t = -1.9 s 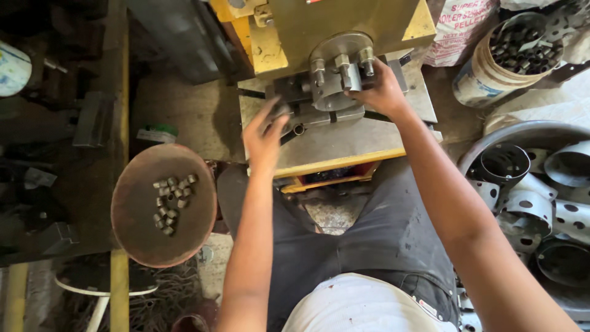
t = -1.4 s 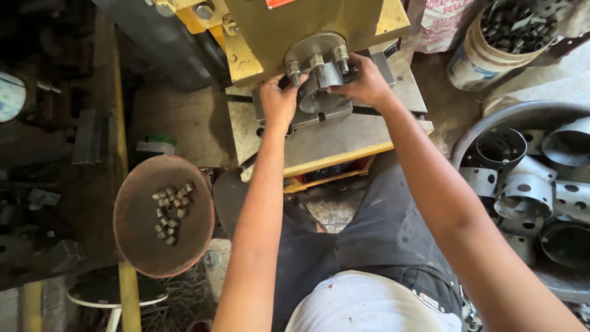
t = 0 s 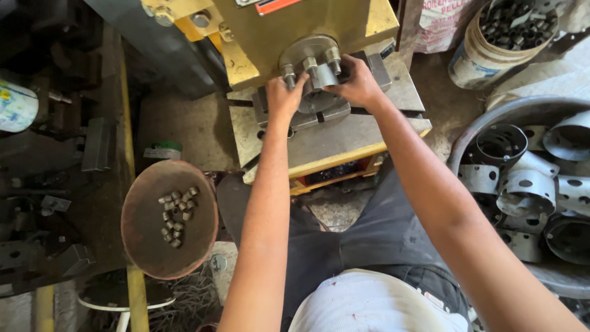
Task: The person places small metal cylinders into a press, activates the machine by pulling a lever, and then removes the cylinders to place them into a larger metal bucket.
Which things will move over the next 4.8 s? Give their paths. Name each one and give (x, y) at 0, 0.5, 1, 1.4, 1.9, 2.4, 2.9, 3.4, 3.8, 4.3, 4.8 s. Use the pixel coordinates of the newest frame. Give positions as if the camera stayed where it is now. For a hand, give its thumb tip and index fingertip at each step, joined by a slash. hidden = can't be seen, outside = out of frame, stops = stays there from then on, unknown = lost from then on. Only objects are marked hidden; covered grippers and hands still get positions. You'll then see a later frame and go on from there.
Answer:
perforated metal cylinder: (319, 87) (318, 83) (316, 82) (317, 86) (320, 87) (315, 152) (308, 186) (316, 107) (317, 94) (322, 84) (319, 91)
small metal bushing: hidden hidden hidden hidden hidden hidden hidden (187, 236) (273, 114) hidden hidden
left hand: (307, 73)/(296, 81) (306, 74)/(298, 81) (316, 98)/(290, 75) (311, 99)/(289, 80) (312, 98)/(290, 81) (297, 172)/(279, 142) (180, 235)/(170, 231) (197, 226)/(187, 224) (284, 119)/(265, 103) (307, 77)/(299, 78) (306, 82)/(296, 87)
right hand: (325, 88)/(330, 65) (324, 86)/(329, 63) (324, 86)/(331, 63) (327, 87)/(333, 65) (331, 88)/(339, 70) (326, 163)/(328, 131) (321, 202)/(322, 172) (332, 123)/(334, 83) (325, 98)/(328, 74) (325, 94)/(329, 71) (325, 95)/(332, 67)

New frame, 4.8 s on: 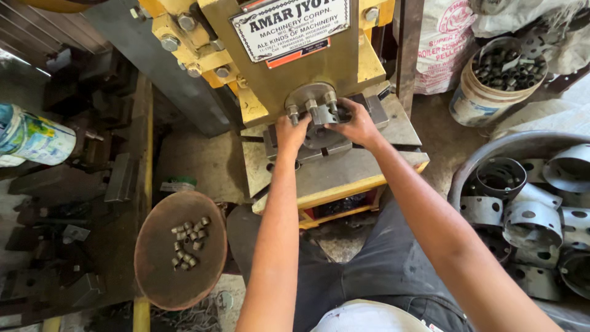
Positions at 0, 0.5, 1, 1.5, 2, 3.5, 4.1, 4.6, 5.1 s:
perforated metal cylinder: (322, 123) (322, 122) (324, 119) (321, 119) (323, 120) (422, 222) outside hidden hidden
left hand: (309, 115)/(300, 119) (312, 113)/(303, 115) (316, 116)/(307, 115) (314, 132)/(295, 112) (315, 131)/(296, 106) (366, 227)/(365, 201) (353, 238)/(359, 229) (260, 226)/(259, 218) (190, 258)/(180, 253)
right hand: (326, 127)/(332, 102) (327, 122)/(333, 102) (330, 121)/(336, 102) (328, 121)/(335, 105) (331, 121)/(336, 107) (436, 242)/(440, 222) outside unknown

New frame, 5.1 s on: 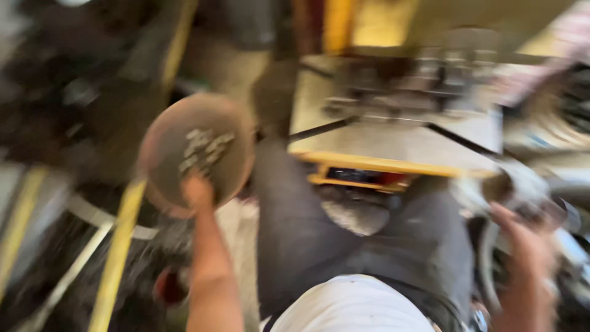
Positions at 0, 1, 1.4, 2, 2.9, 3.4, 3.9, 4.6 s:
perforated metal cylinder: hidden (381, 158) (407, 137) (394, 105) (397, 94) stops
small metal bushing: hidden (291, 161) (335, 139) (368, 86) hidden hidden hidden hidden
left hand: (202, 177)/(193, 168) (299, 165)/(294, 154) (341, 149)/(336, 133) (372, 96)/(366, 82) (390, 77)/(374, 73) (394, 82)/(381, 74) (386, 107)/(368, 71) (382, 103)/(372, 76)

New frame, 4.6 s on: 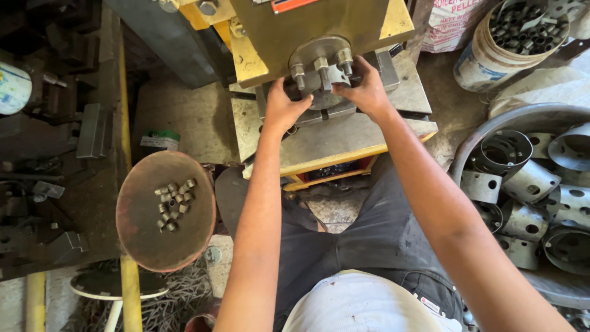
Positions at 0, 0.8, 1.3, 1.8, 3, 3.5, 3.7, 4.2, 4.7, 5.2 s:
perforated metal cylinder: (327, 85) (327, 143) (331, 94) (327, 86) (334, 83) (332, 83) (330, 85) (332, 86) (330, 93) (323, 150)
small metal bushing: hidden hidden (201, 211) (232, 154) hidden hidden (297, 91) (299, 90) (302, 84) (296, 152)
left hand: (312, 98)/(295, 75) (192, 189)/(176, 185) (205, 208)/(199, 202) (238, 155)/(234, 150) (322, 72)/(312, 67) (319, 84)/(299, 68) (316, 103)/(292, 74) (319, 103)/(299, 71) (317, 120)/(300, 97) (197, 195)/(179, 185)
right hand: (334, 91)/(340, 62) (342, 158)/(342, 126) (345, 111)/(352, 74) (338, 95)/(343, 66) (338, 88)/(349, 60) (338, 86)/(347, 61) (337, 86)/(347, 62) (341, 88)/(348, 70) (339, 117)/(347, 78) (336, 164)/(337, 131)

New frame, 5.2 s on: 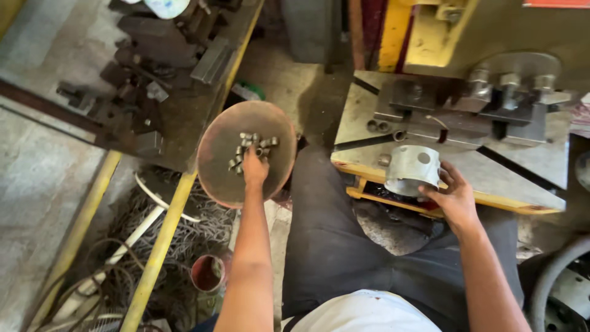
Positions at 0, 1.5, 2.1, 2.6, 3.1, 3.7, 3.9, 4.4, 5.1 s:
perforated metal cylinder: (413, 171) (462, 112) (454, 110) (453, 110) (456, 109) (457, 110) (457, 110) (459, 109) (421, 165)
small metal bushing: hidden hidden hidden hidden hidden (421, 99) (421, 100) (424, 98) (400, 151)
left hand: (267, 158)/(257, 143) (454, 95)/(432, 100) (445, 92)/(434, 89) (446, 95)/(436, 91) (450, 99)/(434, 96) (438, 121)/(423, 85) (440, 120)/(426, 83) (438, 119)/(430, 87) (292, 139)/(277, 130)
right hand: (422, 189)/(436, 159) (464, 129)/(487, 98) (462, 123)/(478, 94) (460, 118)/(485, 92) (462, 115)/(482, 93) (465, 116)/(481, 95) (465, 116)/(479, 99) (465, 116)/(480, 98) (431, 183)/(441, 153)

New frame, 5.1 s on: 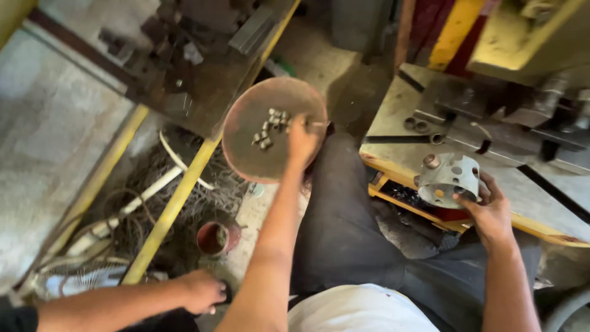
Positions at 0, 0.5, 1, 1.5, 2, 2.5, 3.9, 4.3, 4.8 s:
perforated metal cylinder: (449, 180) (446, 171) (499, 136) (507, 136) (505, 133) (513, 134) (502, 130) (510, 131) (512, 131)
small metal bushing: (431, 161) (421, 155) (466, 116) hidden hidden hidden hidden hidden hidden
small metal bushing: hidden hidden (380, 137) hidden hidden hidden hidden (471, 111) (474, 113)
left hand: (321, 128)/(308, 116) (258, 156)/(256, 155) (389, 145)/(383, 132) (507, 121)/(483, 117) (496, 111)/(479, 107) (515, 114)/(506, 106) (498, 110)/(470, 109) (488, 137)/(486, 99) (488, 138)/(492, 104)
right hand: (456, 200)/(473, 172) (452, 188)/(476, 161) (504, 151)/(541, 128) (510, 146)/(540, 132) (516, 143)/(547, 126) (516, 142)/(544, 125) (518, 138)/(542, 128) (522, 137)/(545, 129) (523, 137)/(548, 127)

